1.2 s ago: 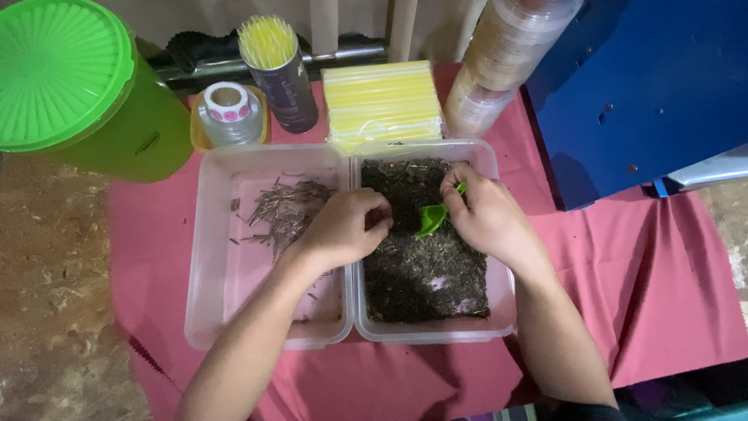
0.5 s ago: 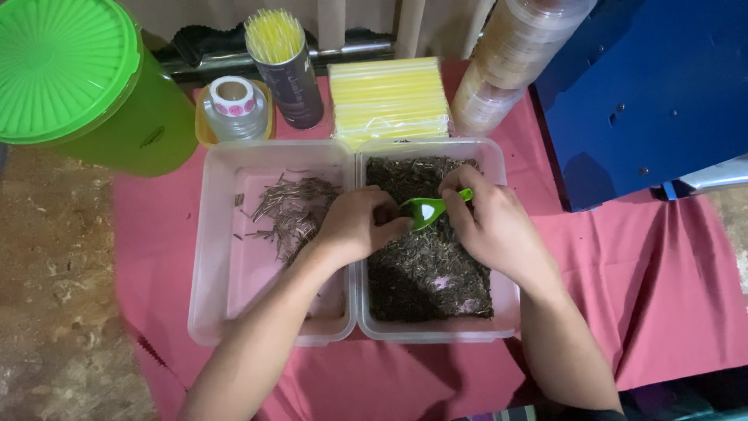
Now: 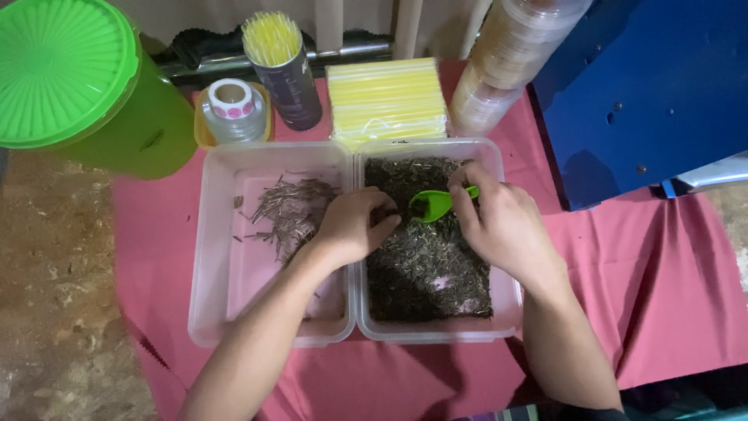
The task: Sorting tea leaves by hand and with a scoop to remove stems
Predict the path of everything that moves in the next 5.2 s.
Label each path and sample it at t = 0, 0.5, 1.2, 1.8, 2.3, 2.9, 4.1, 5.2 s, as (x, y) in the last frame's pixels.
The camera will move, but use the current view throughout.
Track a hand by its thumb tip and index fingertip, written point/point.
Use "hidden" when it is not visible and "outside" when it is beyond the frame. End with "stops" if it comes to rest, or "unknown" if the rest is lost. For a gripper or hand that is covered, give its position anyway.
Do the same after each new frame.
green plastic scoop: (435, 205) (439, 196) (436, 201) (440, 197) (472, 197) (467, 205) (453, 226) (424, 218)
left hand: (397, 218)/(393, 213) (396, 216)/(392, 208) (398, 211)/(400, 207) (393, 208)/(396, 205) (345, 229)/(334, 238) (394, 224)/(390, 226) (393, 222)/(389, 223) (396, 218)/(394, 221)
right hand: (456, 191)/(453, 188) (457, 195)/(456, 188) (455, 203)/(453, 199) (460, 200)/(452, 192) (491, 194)/(495, 190) (484, 192)/(487, 187) (465, 196)/(466, 202) (444, 204)/(437, 200)

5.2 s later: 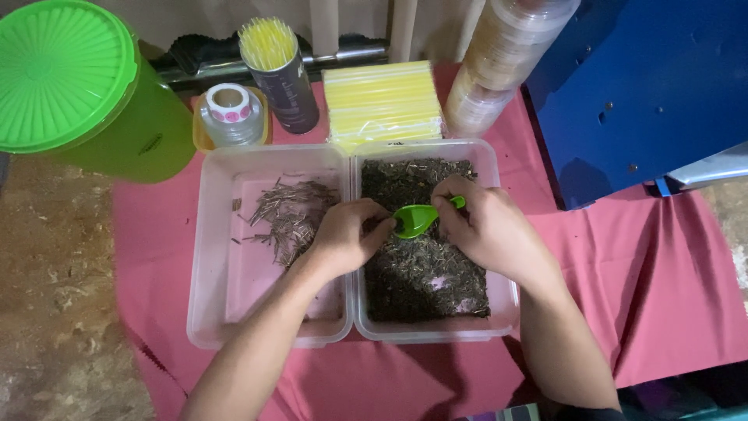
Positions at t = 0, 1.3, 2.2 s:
green plastic scoop: (418, 219) (437, 204) (441, 227)
left hand: (392, 219)/(391, 222) (385, 205)/(388, 200) (388, 237)/(389, 234)
right hand: (438, 204)/(432, 201) (461, 200)/(458, 192) (466, 202)/(459, 214)

